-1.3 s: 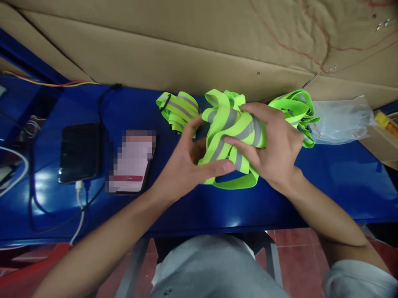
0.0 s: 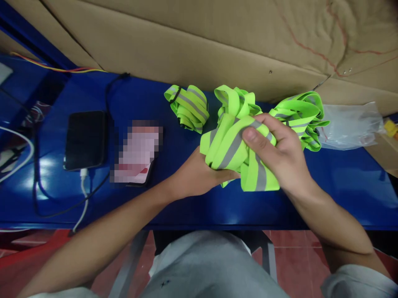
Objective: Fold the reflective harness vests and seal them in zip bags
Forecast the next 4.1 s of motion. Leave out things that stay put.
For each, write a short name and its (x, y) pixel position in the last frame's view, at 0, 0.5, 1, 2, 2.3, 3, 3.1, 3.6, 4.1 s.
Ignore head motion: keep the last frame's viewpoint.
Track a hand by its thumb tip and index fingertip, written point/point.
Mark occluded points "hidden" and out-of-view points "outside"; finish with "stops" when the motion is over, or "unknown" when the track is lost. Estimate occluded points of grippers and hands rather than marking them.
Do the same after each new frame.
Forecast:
neon green reflective harness vest: (238, 151) (242, 171) (218, 149) (235, 170) (237, 170) (227, 154) (234, 154) (234, 151) (240, 141)
left hand: (246, 170)/(241, 151) (242, 172)/(245, 148) (236, 147)/(211, 131) (235, 180)/(258, 176) (239, 185)/(255, 179) (229, 153)/(229, 126) (233, 164)/(241, 131) (235, 175)/(222, 118) (232, 157)/(242, 144)
right hand: (240, 128)/(239, 132) (230, 148)/(229, 153) (220, 167)/(219, 129) (230, 155)/(221, 157) (234, 151)/(222, 154) (232, 176)/(223, 129) (234, 172)/(223, 131) (228, 158)/(227, 149) (235, 151)/(237, 138)

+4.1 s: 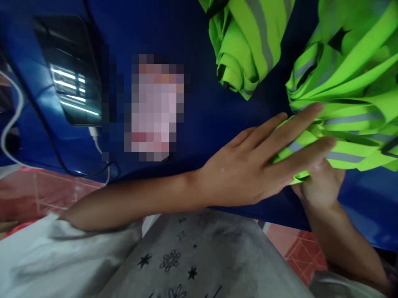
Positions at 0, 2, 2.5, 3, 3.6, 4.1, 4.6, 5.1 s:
neon green reflective harness vest: (323, 141) outside outside outside outside outside (347, 218) (335, 223)
clear plastic zip bag: hidden hidden hidden hidden outside (276, 180) (271, 172) (275, 189)
left hand: (303, 173)/(328, 150) (248, 118)/(279, 60) (273, 137)/(309, 110) unknown

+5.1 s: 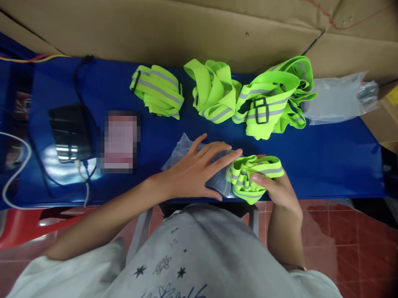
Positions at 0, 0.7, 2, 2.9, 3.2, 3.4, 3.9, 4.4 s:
neon green reflective harness vest: (252, 175) (239, 171) (273, 177) (225, 152) (219, 157) (209, 161) (205, 152) (198, 150)
clear plastic zip bag: (196, 161) (181, 154) (360, 29) (332, 86) stops
left hand: (222, 200)/(241, 150) (247, 194)/(218, 133) (365, 59)/(371, 28) (210, 166)/(202, 153) (190, 171)/(181, 158) (177, 175)/(169, 164) (207, 177)/(212, 155) (206, 177)/(214, 156)
right hand: (248, 175)/(248, 166) (250, 198)/(263, 142) (302, 181)/(271, 161) (257, 161)/(245, 140) (228, 178)/(263, 145) (230, 175)/(246, 152) (217, 184)/(212, 163) (227, 188)/(222, 171)

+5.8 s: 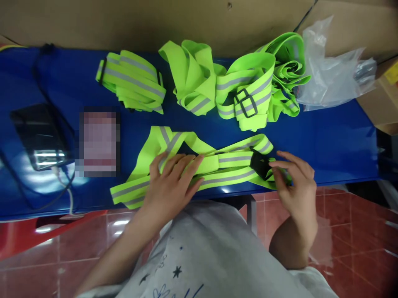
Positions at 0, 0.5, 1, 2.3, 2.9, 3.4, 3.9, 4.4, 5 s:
neon green reflective harness vest: (202, 166) (212, 170) (206, 169) (218, 170) (218, 176) (216, 175) (216, 169) (221, 171) (220, 168)
left hand: (200, 177)/(202, 157) (161, 166)/(162, 158) (156, 163)/(140, 138) (170, 153)/(174, 150) (169, 151)/(172, 143) (174, 155)/(174, 144) (172, 148)/(185, 128) (177, 143)/(174, 141) (160, 130)/(164, 121)
right hand: (273, 169)/(268, 163) (289, 162)/(287, 150) (256, 163)/(255, 146) (218, 176)/(213, 161) (216, 163)/(213, 146) (223, 157)/(224, 158) (253, 153)/(250, 139) (274, 148)/(267, 143) (265, 162)/(290, 135)

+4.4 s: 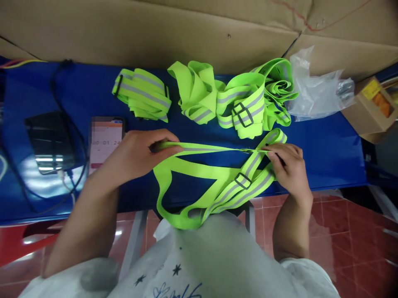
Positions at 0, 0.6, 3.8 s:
neon green reflective harness vest: (221, 175) (219, 172) (234, 160)
left hand: (181, 149)/(177, 147) (166, 137)/(169, 129) unknown
right hand: (269, 154)/(262, 150) (261, 167)/(282, 143) (342, 153)/(358, 144)

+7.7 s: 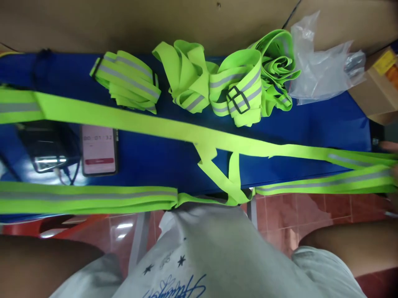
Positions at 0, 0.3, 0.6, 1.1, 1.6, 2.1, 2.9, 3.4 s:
neon green reflective harness vest: hidden (220, 159) (219, 156) (211, 154) (212, 152) (204, 148) (210, 170) (198, 166)

